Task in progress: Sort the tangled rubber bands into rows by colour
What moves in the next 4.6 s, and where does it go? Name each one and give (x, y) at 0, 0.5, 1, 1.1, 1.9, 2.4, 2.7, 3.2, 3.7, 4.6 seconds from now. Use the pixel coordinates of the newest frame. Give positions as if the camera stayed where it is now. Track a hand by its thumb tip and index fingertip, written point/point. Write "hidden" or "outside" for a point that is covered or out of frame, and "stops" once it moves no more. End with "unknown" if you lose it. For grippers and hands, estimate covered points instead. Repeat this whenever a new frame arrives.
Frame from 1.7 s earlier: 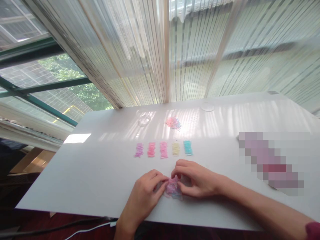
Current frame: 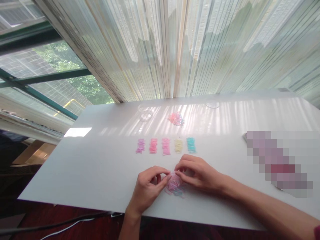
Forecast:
pink rubber band: (172, 173) (172, 171) (172, 172) (172, 172) (171, 172) (172, 172) (172, 171) (171, 171) (153, 151) (153, 152)
left hand: (169, 176)/(169, 176) (169, 175)/(169, 171) (168, 174)/(169, 174) (168, 174)/(169, 174) (167, 174)/(168, 174) (168, 175)/(169, 173) (168, 175)/(170, 173) (167, 172)/(169, 172) (150, 154)/(151, 151) (159, 178)/(163, 180)
right hand: (178, 172)/(176, 174) (177, 170)/(175, 171) (177, 172)/(174, 172) (177, 172)/(174, 171) (177, 172)/(174, 174) (176, 170)/(174, 171) (176, 170)/(174, 172) (176, 170)/(174, 173) (178, 169)/(175, 172) (183, 177)/(174, 174)

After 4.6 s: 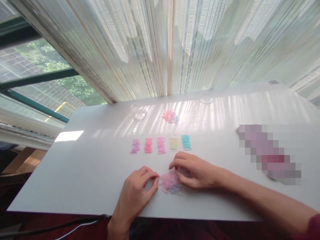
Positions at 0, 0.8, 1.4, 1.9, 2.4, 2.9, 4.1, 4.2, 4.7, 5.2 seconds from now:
left hand: (156, 177)/(159, 179) (164, 175)/(166, 176) (164, 175)/(167, 173) (166, 176)/(168, 175) (166, 176)/(168, 175) (165, 177)/(167, 175) stops
right hand: (180, 175)/(171, 172) (174, 171)/(171, 173) (174, 173)/(171, 174) (173, 174)/(170, 174) (172, 173)/(171, 175) stops

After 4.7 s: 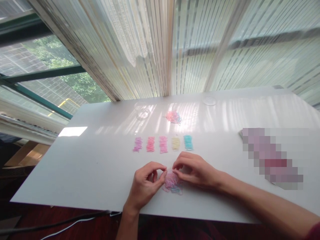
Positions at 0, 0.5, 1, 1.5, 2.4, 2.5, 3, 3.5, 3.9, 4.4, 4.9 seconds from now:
pink rubber band: (169, 169) (170, 170) (170, 170) (169, 169) (151, 154) (148, 151) (149, 150) (150, 150) hidden hidden hidden
left hand: (164, 173)/(166, 172) (166, 174)/(168, 173) (165, 172)/(165, 173) (164, 171)/(165, 172) (148, 157)/(149, 159) (144, 152)/(145, 153) (145, 149)/(145, 149) (161, 174)/(165, 173) (162, 172)/(166, 174) (161, 170)/(163, 173) (164, 171)/(166, 171)

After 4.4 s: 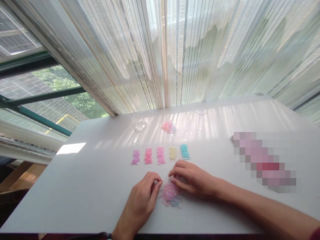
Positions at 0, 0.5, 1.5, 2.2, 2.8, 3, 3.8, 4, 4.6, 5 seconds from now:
purple rubber band: hidden hidden hidden hidden (167, 182) (169, 182) (165, 179) (157, 174) (135, 164) (134, 163)
left hand: (159, 182)/(162, 186) (162, 183)/(164, 183) (162, 183)/(162, 183) (162, 184)/(163, 182) (164, 183)/(165, 186) (165, 184)/(166, 180) (160, 181)/(162, 183) (154, 176)/(156, 178) (132, 165)/(133, 167) (154, 166)/(156, 168)
right hand: (174, 180)/(169, 179) (174, 180)/(173, 182) (175, 180)/(174, 182) (175, 180)/(174, 182) (174, 180)/(174, 184) (174, 180)/(175, 184) (174, 179)/(174, 181) (174, 177)/(173, 180) (175, 178)/(173, 182) (176, 172)/(176, 176)

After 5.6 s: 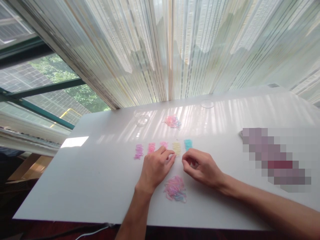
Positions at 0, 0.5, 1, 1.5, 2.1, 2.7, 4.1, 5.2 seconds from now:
left hand: (172, 155)/(173, 156) (160, 177)/(165, 177) (162, 182)/(166, 181) (163, 181)/(167, 184) (165, 176)/(169, 176) (169, 177)/(171, 177) (172, 179)/(174, 178) (172, 180)/(174, 179)
right hand: (185, 161)/(186, 166) (185, 167)/(180, 170) (187, 164)/(180, 164) (181, 176)/(176, 177) (178, 176)/(177, 178) (178, 175)/(176, 177) (178, 178)/(176, 180) (178, 180)/(177, 183)

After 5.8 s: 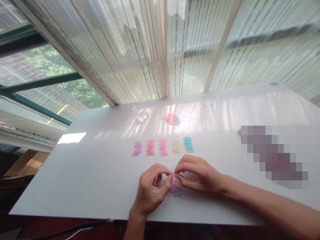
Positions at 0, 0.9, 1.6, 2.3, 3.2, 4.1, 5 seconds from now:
right hand: (177, 175)/(175, 177) (177, 174)/(177, 176) (176, 175)/(176, 177) (178, 175)/(178, 180) (179, 175)/(180, 179) (179, 173)/(180, 178) (180, 170)/(182, 175)

